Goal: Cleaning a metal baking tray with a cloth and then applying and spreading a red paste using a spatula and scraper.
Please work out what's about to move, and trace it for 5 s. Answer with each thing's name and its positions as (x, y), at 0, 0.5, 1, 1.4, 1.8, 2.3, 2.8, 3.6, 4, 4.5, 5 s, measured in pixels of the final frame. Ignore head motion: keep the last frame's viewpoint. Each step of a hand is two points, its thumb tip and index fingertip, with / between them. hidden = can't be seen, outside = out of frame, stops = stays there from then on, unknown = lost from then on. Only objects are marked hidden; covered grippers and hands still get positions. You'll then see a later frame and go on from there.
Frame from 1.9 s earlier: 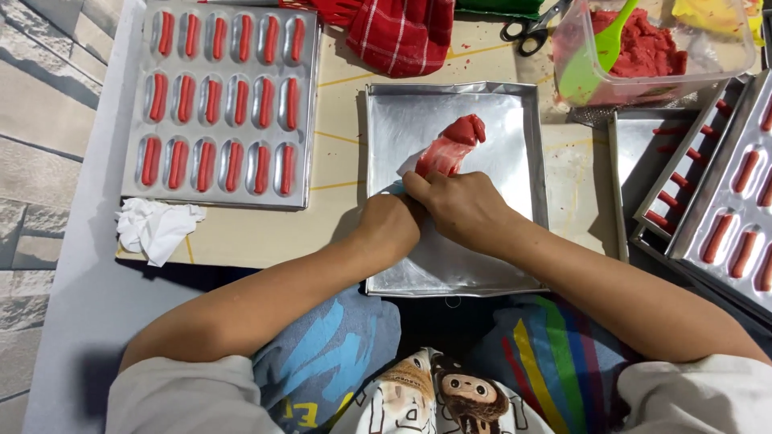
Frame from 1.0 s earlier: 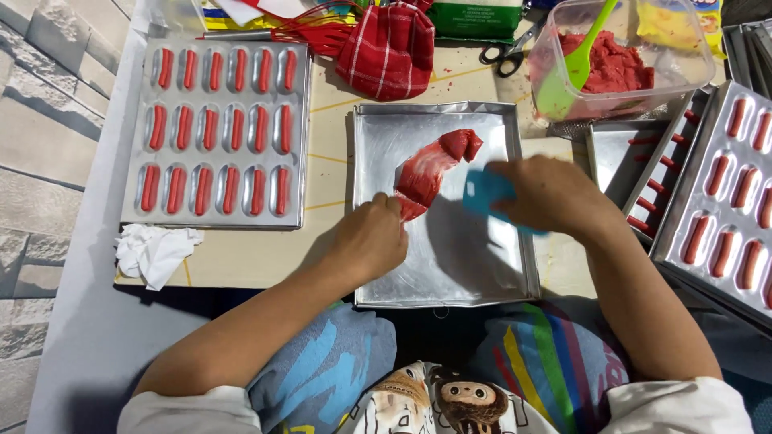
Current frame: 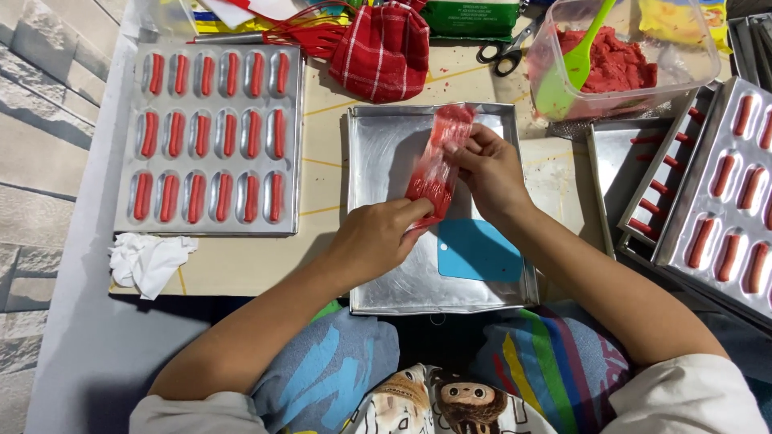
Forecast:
clear piping bag with red paste: (437, 166) (421, 175) (423, 169) (428, 160) (424, 169) (424, 174) (422, 165) (424, 162) (417, 161) (423, 180) (425, 219)
blue plastic scraper: (479, 250) (479, 250) (457, 229) (395, 179) (383, 197) (386, 208) (408, 179) (394, 191) (387, 196) (455, 149) (436, 168)
left hand: (416, 232)/(430, 210) (411, 238)/(397, 211) (403, 222)/(388, 181) (382, 214)/(382, 203) (393, 227)/(384, 243) (399, 240)/(390, 253) (405, 243)/(393, 258) (411, 244)/(394, 256) (410, 236)/(393, 250) (408, 250)/(395, 258) (420, 252)/(411, 265)
right hand: (446, 148)/(454, 136) (472, 209)/(473, 188) (470, 236)/(467, 203) (409, 194)/(406, 172) (413, 204)/(397, 194) (416, 211)/(403, 207) (428, 185)/(415, 172) (431, 192)/(418, 189) (412, 196)/(407, 192) (456, 159)/(458, 142) (440, 153)/(438, 151)

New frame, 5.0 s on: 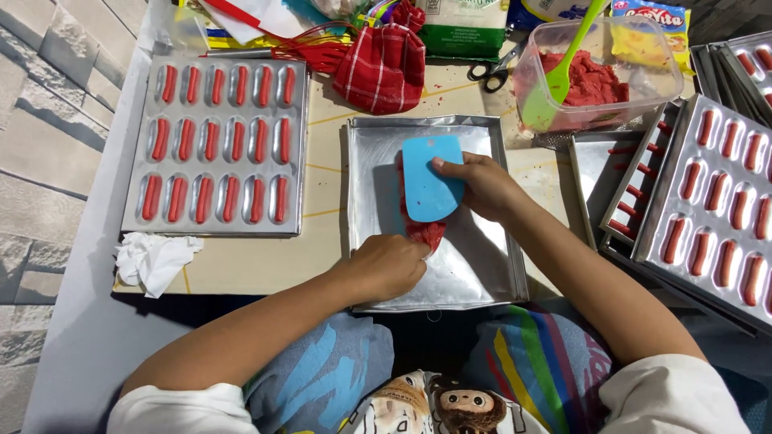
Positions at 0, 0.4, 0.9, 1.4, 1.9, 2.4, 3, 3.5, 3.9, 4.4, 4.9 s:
clear piping bag with red paste: (421, 225) (426, 216) (435, 183) (428, 183) (425, 183) (434, 193) (421, 184) (428, 185) (422, 185) (421, 186) (421, 192)
blue plastic scraper: (432, 177) (442, 164) (394, 224) (403, 216) (402, 197) (414, 233) (409, 205) (436, 149) (401, 217) (400, 200) (445, 144)
left hand: (417, 257)/(408, 270) (413, 263)/(401, 272) (416, 260)/(402, 275) (421, 264)/(407, 280) (423, 267)/(408, 281) (420, 274)/(403, 292) (433, 275)/(415, 292) (408, 264)/(397, 279) (428, 267)/(414, 277) (428, 269)/(415, 284) (401, 271)/(389, 287)
right hand: (435, 164)/(433, 163) (438, 155)/(444, 153) (421, 220)/(413, 221) (425, 213)/(411, 213) (433, 198)/(414, 196) (440, 232)/(430, 237) (428, 210)/(419, 206) (447, 158)/(445, 148) (434, 210)/(414, 209) (433, 199)/(406, 193) (449, 160)/(448, 143)

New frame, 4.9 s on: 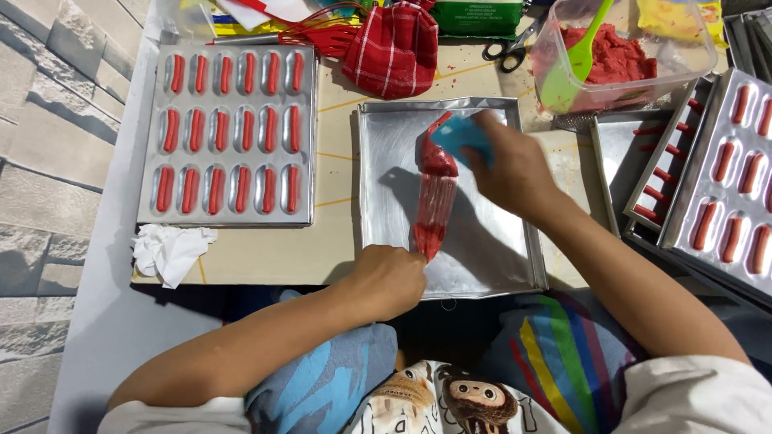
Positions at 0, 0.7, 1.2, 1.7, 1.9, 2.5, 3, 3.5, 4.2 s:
clear piping bag with red paste: (437, 187) (430, 197) (428, 199) (426, 186) (429, 173) (410, 176) (415, 164) (420, 151) (429, 167)
blue plastic scraper: (462, 137) (413, 197) (406, 196) (442, 168) (411, 223) (459, 199) (491, 182) (485, 190) (485, 190)
left hand: (417, 269)/(405, 285) (444, 288)/(424, 301) (445, 295)/(423, 309) (401, 259)/(392, 272) (404, 252)/(392, 271) (408, 256)/(390, 273) (400, 218)/(402, 217) (429, 185)/(427, 193) (394, 154)/(392, 155)
right hand: (466, 153)/(466, 135) (434, 199)/(423, 192) (431, 196)/(422, 194) (451, 182)/(446, 162) (426, 230)/(421, 221) (416, 230)/(388, 221) (494, 191)/(492, 133) (423, 200)/(434, 186) (471, 147)/(480, 142)

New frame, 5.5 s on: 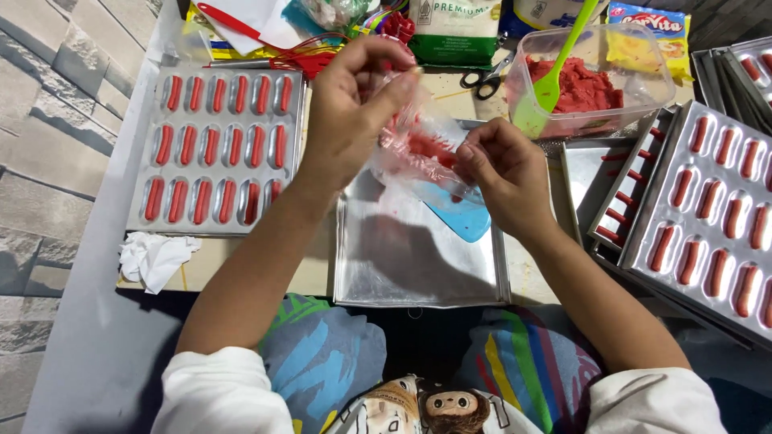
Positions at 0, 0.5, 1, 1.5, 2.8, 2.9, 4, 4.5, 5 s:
clear piping bag with red paste: (417, 151) (401, 196) (397, 208) (390, 214) (386, 187) (386, 187) (386, 195) stops
green spatula: (560, 63) (563, 38) (564, 22) (499, 324) (481, 268) (478, 267) (433, 306) (438, 297) (447, 220)
left hand: (412, 90)/(408, 70) (391, 154)/(413, 140) (373, 199)/(392, 190) (373, 256)/(406, 214) (340, 227)/(335, 210) (340, 235)/(340, 238) (391, 273)/(385, 282) (393, 275)/(388, 287) (391, 269)/(395, 275)
right hand: (461, 151)/(465, 150) (562, 22)/(594, 21) outside (489, 327)/(481, 320) (463, 261)/(447, 259) (462, 259)/(445, 257) (428, 309)/(421, 308) (427, 298)/(423, 296) (437, 217)/(430, 214)

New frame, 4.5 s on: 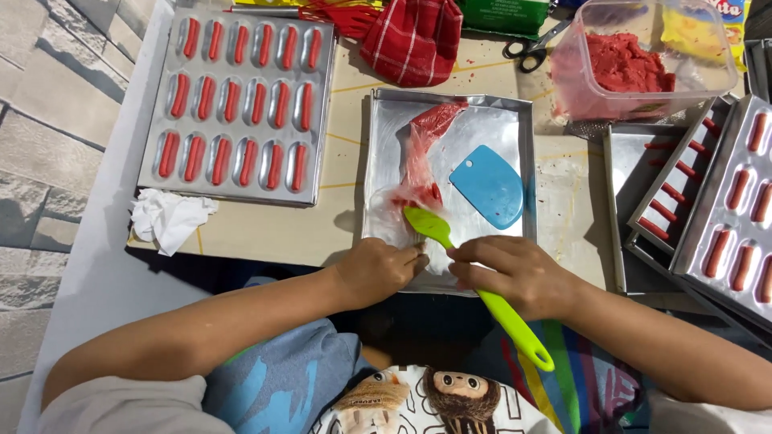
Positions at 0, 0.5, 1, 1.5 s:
green spatula: (474, 280) (490, 198) (484, 236) (544, 245)
left hand: (416, 252)/(410, 264) (412, 246)/(416, 252) (412, 188)/(373, 121) (422, 175)/(437, 168)
right hand: (456, 279)/(453, 277) (472, 195)/(463, 191) (459, 232)/(458, 237) (518, 244)/(516, 242)

